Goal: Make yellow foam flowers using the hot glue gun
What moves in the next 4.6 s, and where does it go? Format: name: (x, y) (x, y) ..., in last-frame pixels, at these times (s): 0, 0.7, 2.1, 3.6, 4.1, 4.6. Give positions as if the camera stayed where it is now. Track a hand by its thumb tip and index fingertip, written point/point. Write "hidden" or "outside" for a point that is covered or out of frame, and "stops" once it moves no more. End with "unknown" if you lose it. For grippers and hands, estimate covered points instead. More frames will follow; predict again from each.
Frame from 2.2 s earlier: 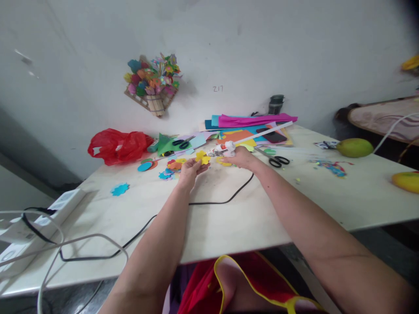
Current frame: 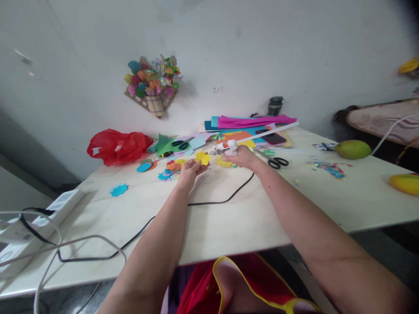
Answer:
white hot glue gun: (228, 147) (225, 154) (210, 173) stops
yellow foam flower: (203, 158) (189, 150) (207, 157) (212, 161) (213, 161) (215, 164)
left hand: (203, 160)/(203, 160) (190, 154)/(188, 155) (204, 160)/(204, 159) (210, 162)/(211, 162) (211, 164)/(210, 159) (213, 165)/(210, 162)
right hand: (222, 159)/(227, 159) (220, 161)/(219, 156) (233, 160)/(233, 161) (213, 156)/(214, 159) (213, 157)/(216, 164) (211, 162)/(216, 162)

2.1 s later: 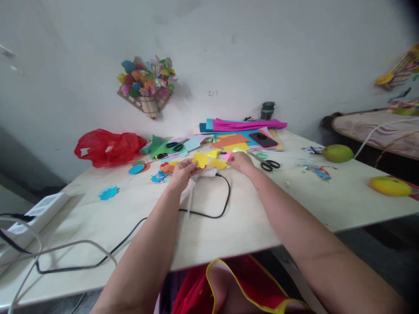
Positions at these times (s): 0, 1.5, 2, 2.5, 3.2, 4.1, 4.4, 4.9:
yellow foam flower: (201, 160) (206, 164) (207, 164) (209, 167) (209, 165) (208, 165) stops
left hand: (198, 162)/(198, 161) (204, 165)/(205, 164) (205, 166)/(204, 161) (208, 168)/(204, 165) (207, 168)/(204, 169) (208, 169)/(206, 172) (208, 170)/(206, 173) (205, 168)/(207, 170)
right hand: (227, 163)/(227, 163) (207, 159)/(208, 161) (207, 160)/(211, 166) (205, 164)/(210, 165) (205, 164)/(211, 165) (207, 160)/(212, 165) (206, 162)/(213, 167) (206, 158)/(207, 168)

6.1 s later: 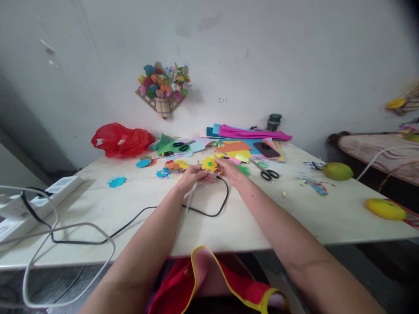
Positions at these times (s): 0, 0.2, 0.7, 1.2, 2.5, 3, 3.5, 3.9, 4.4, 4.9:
left hand: (210, 171)/(210, 172) (209, 169)/(209, 173) (208, 166)/(204, 171) (207, 165)/(203, 171) (207, 164)/(204, 170) (209, 165)/(205, 171) (205, 163)/(203, 169) (204, 162)/(204, 169) (205, 164)/(202, 170) (210, 168)/(207, 170)
right hand: (214, 157)/(213, 163) (211, 162)/(213, 166) (207, 166)/(211, 169) (210, 162)/(210, 168) (211, 159)/(213, 168) (209, 163)/(217, 169) (213, 160)/(213, 165) (210, 163)/(212, 167) stops

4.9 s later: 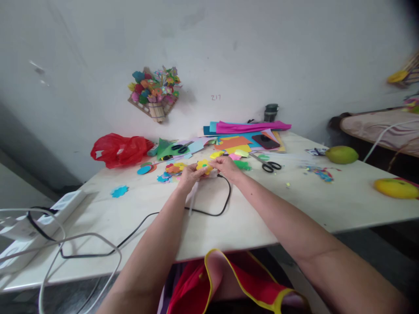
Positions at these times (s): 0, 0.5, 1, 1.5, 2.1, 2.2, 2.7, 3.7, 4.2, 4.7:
left hand: (208, 168)/(207, 169) (201, 163)/(203, 167) (202, 164)/(203, 169) (202, 164)/(203, 169) (200, 163)/(201, 167) (200, 162)/(201, 167) (201, 163)/(202, 168) (204, 164)/(204, 171) stops
right hand: (208, 164)/(209, 167) (209, 163)/(210, 167) (209, 163)/(204, 162) (210, 165)/(206, 165) (214, 165)/(209, 166) (215, 164)/(212, 166) (211, 157)/(213, 162) (214, 156)/(217, 165) (206, 164)/(212, 168) (208, 161)/(212, 167)

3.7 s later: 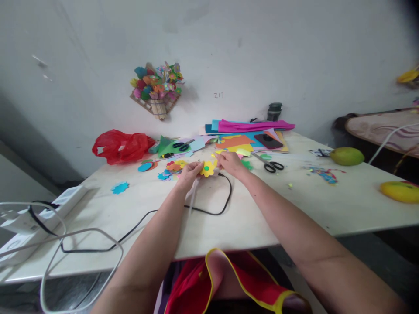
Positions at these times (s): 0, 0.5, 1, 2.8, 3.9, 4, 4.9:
yellow foam flower: (208, 169) (207, 169) (209, 165) (211, 165) (179, 165) stops
small green foam circle: (207, 168) (207, 167) (210, 163) hidden (177, 163) hidden hidden
left hand: (205, 163)/(205, 170) (204, 162)/(205, 168) (205, 163)/(205, 167) (209, 164)/(206, 169) (171, 164)/(170, 165) (168, 167)/(166, 168) (204, 167)/(204, 169)
right hand: (215, 155)/(219, 164) (207, 163)/(213, 167) (210, 160)/(213, 166) (209, 162)/(216, 166) (220, 152)/(224, 161) (223, 151)/(227, 160) (230, 151)/(232, 161)

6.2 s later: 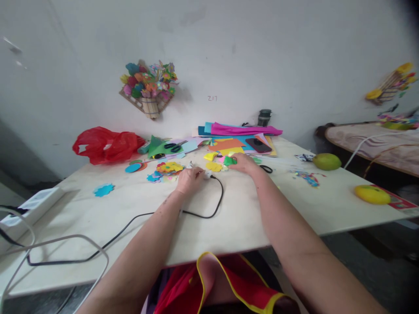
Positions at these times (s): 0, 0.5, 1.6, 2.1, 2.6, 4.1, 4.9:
stack of green foam flowers: (230, 160) (202, 166) stops
left hand: (204, 172)/(203, 174) (202, 164)/(199, 157) stops
right hand: (229, 167)/(229, 159) (204, 172)/(199, 152) (212, 163)/(210, 160) (210, 162)/(210, 162) (209, 163)/(213, 165) (210, 167)/(210, 164) (210, 167)/(209, 164)

